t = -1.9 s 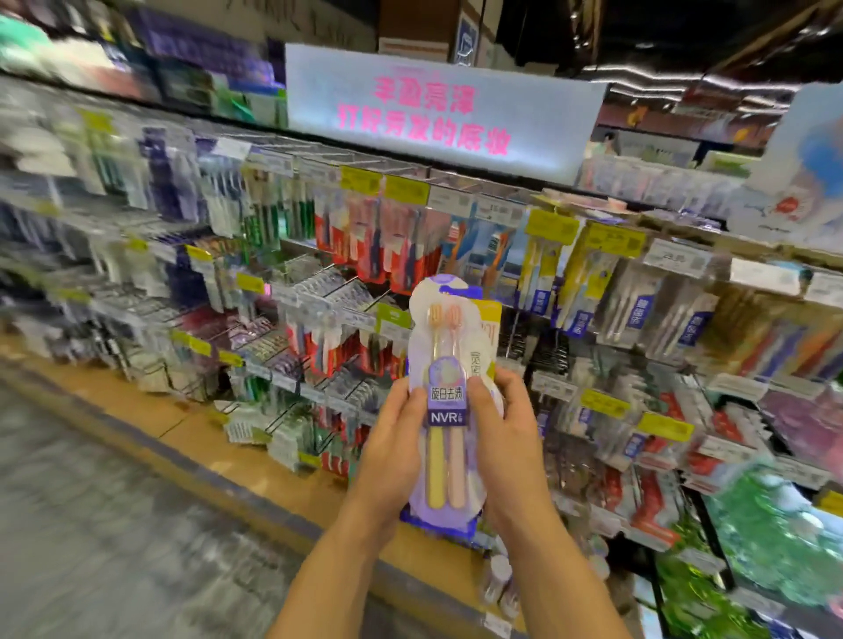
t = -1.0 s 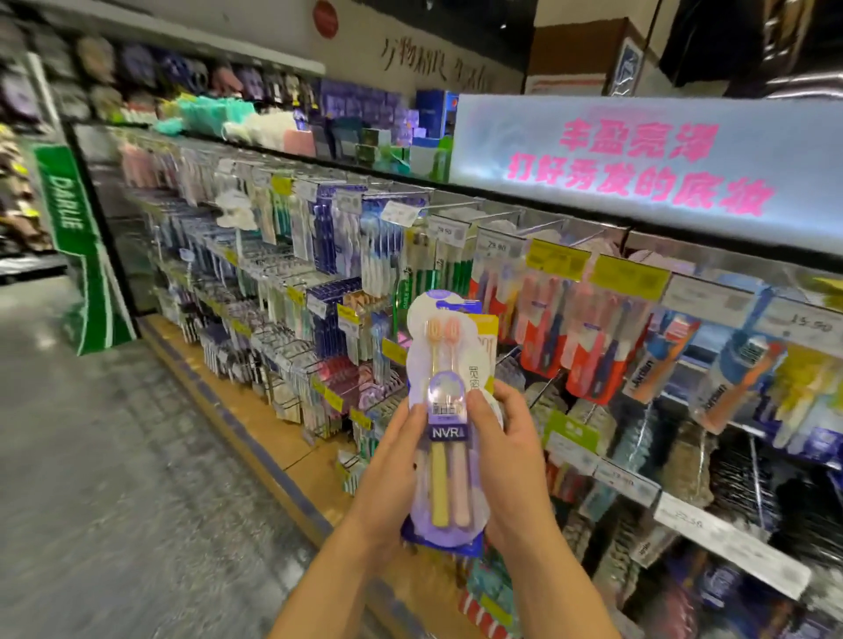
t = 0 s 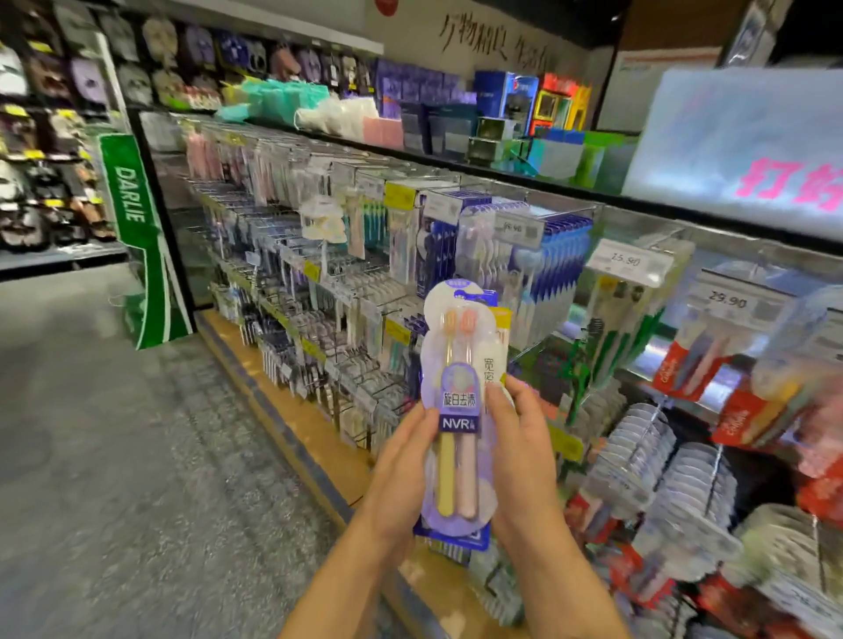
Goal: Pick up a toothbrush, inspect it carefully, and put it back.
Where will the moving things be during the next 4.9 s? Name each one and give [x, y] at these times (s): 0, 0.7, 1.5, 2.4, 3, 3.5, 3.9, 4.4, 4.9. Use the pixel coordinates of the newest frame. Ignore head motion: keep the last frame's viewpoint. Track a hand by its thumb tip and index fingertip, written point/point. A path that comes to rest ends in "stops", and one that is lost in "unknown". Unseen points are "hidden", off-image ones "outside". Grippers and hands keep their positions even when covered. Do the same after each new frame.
lilac NVR toothbrush twin pack: [460, 408] [346, 360] [405, 323] [404, 304] [422, 298] [435, 271] [447, 270] [459, 265] [459, 265]
yellow and blue toothbrush twin pack: [498, 375] [361, 341] [383, 316] [368, 293] [362, 294] [374, 288] [371, 285] [372, 294] [356, 288]
blue Canban toothbrush twin pack: [453, 536] [296, 441] [382, 302] [366, 280] [363, 274] [371, 267] [367, 265] [371, 272] [349, 272]
left hand: [441, 406]/[460, 396] [316, 352]/[342, 354] [388, 309]/[401, 303] [371, 291]/[381, 277] [362, 291]/[372, 277] [373, 285]/[381, 269] [369, 282]/[381, 269] [366, 291]/[380, 276] [348, 288]/[358, 267]
right hand: [491, 383]/[480, 377] [362, 300]/[369, 300] [426, 282]/[427, 284] [423, 279]/[416, 273] [440, 277]/[432, 272] [456, 248]/[454, 236] [466, 246]/[462, 243] [444, 273]/[443, 272] [372, 273]/[368, 276]

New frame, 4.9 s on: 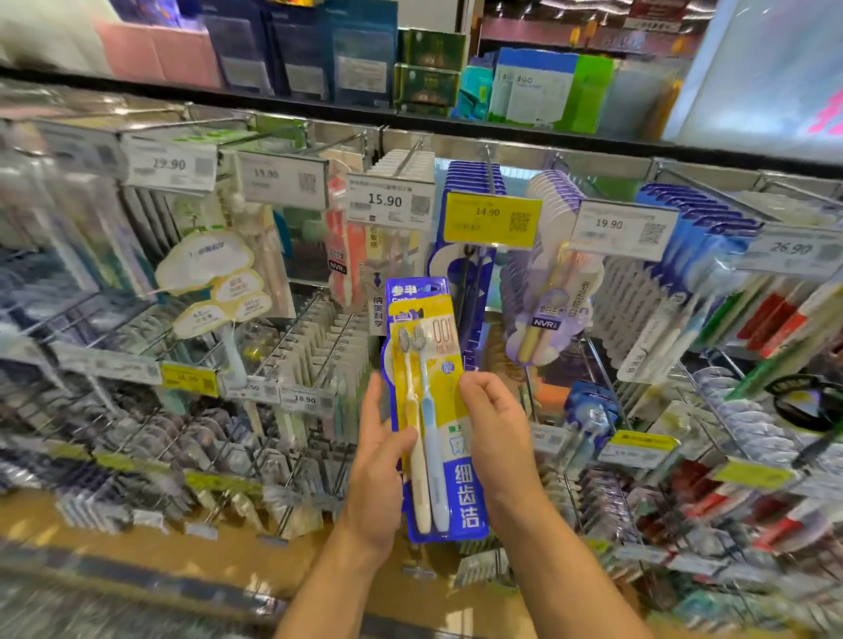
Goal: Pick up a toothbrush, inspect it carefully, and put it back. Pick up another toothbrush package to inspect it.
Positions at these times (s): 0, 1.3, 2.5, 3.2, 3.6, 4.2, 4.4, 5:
yellow and blue toothbrush twin pack: [436, 416] [349, 499] outside outside outside outside outside outside
blue Canban toothbrush twin pack: [394, 389] [306, 457] outside outside outside outside outside outside
left hand: [412, 421]/[401, 367] [315, 490]/[336, 455] outside outside outside outside outside outside
right hand: [458, 375]/[447, 384] [383, 452]/[364, 459] outside outside outside outside outside outside

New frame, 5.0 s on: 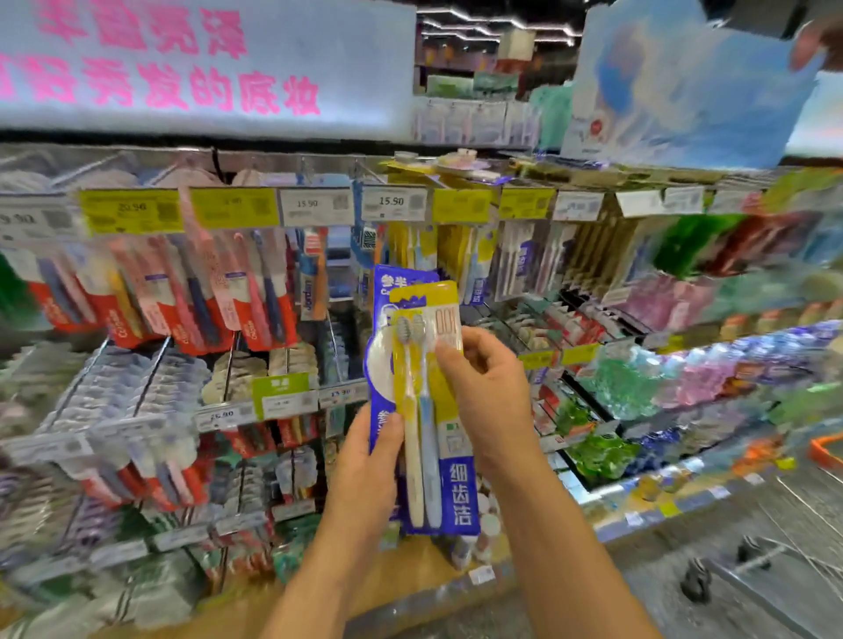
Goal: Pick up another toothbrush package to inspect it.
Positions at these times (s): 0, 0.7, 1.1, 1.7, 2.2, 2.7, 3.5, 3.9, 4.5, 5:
yellow and blue toothbrush twin pack: [433, 406] [520, 418] [490, 395] [463, 327] [442, 286] [436, 273] [441, 268] [425, 270] [424, 257] [423, 247]
blue Canban toothbrush twin pack: [386, 389] [470, 401] [438, 383] [392, 348] [378, 334] [382, 329] [390, 317] [393, 306] [405, 302] [415, 318]
left hand: [397, 408]/[413, 391] [492, 413]/[484, 394] [454, 402]/[441, 377] [397, 364]/[387, 333] [390, 352]/[381, 328] [387, 350]/[382, 321] [401, 327]/[384, 302] [410, 314]/[384, 298] [412, 312]/[405, 290] [417, 324]/[416, 306]
right hand: [438, 342]/[432, 337] [525, 353]/[521, 342] [503, 308]/[490, 324] [457, 241]/[455, 254] [454, 228]/[450, 218] [449, 219]/[443, 225] [455, 225]/[442, 209] [447, 249]/[438, 236] unknown

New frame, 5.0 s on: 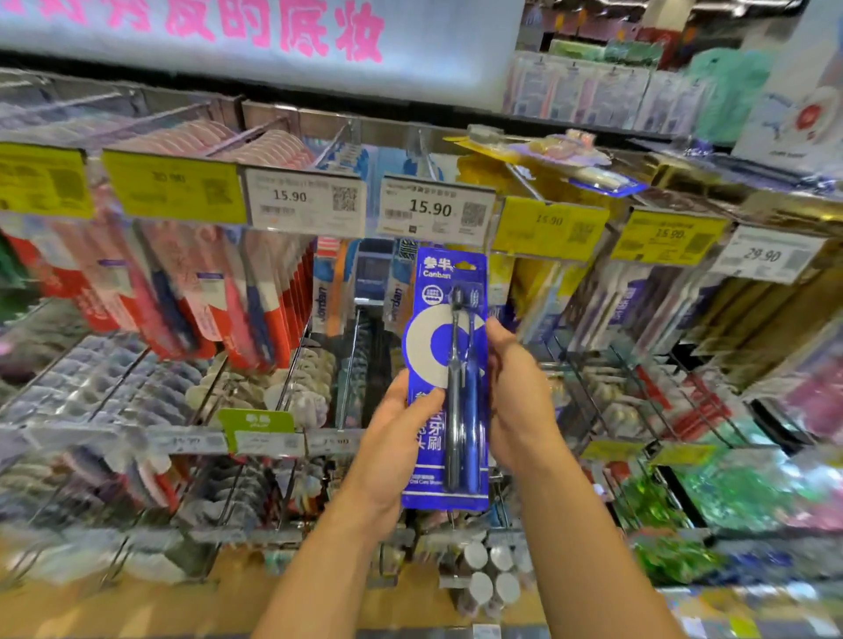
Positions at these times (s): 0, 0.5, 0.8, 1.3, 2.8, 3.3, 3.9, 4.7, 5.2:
blue Canban toothbrush twin pack: [448, 378] [439, 429] [505, 501] outside hidden hidden hidden outside outside
left hand: [447, 393]/[452, 363] [425, 434]/[461, 406] [454, 479]/[536, 479] outside unknown
right hand: [476, 326]/[453, 328] [488, 412]/[451, 431] [562, 481]/[534, 524] outside unknown

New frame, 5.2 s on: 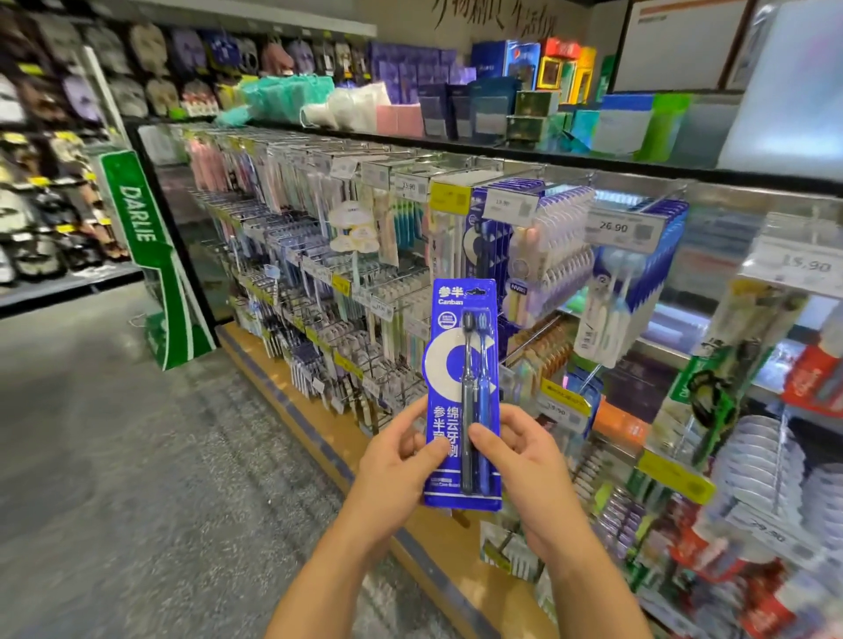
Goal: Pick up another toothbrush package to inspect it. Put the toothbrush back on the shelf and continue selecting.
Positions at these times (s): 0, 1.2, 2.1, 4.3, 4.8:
blue Canban toothbrush twin pack: [464, 393] [342, 339] [397, 291] [467, 263] [470, 257]
left hand: [447, 439]/[443, 396] [322, 375]/[335, 343] [378, 314]/[383, 287] [445, 270]/[450, 271] [448, 264]/[456, 253]
right hand: [476, 428]/[471, 412] [353, 289]/[351, 284] [439, 241]/[433, 238] unknown

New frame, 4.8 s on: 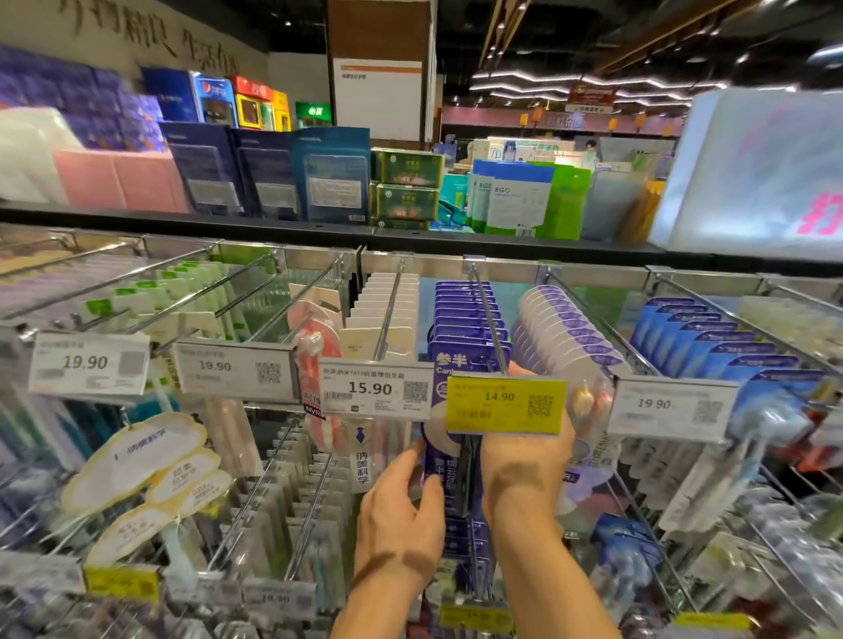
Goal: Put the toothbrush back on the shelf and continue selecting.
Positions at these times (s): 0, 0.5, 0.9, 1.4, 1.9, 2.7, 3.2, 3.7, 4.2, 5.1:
blue Canban toothbrush twin pack: [461, 441] [468, 448] [475, 464] [475, 464] [475, 464] hidden hidden hidden hidden hidden
left hand: [431, 471]/[420, 435] [432, 471]/[413, 442] [433, 501]/[432, 491] [553, 626]/[564, 635] outside unknown

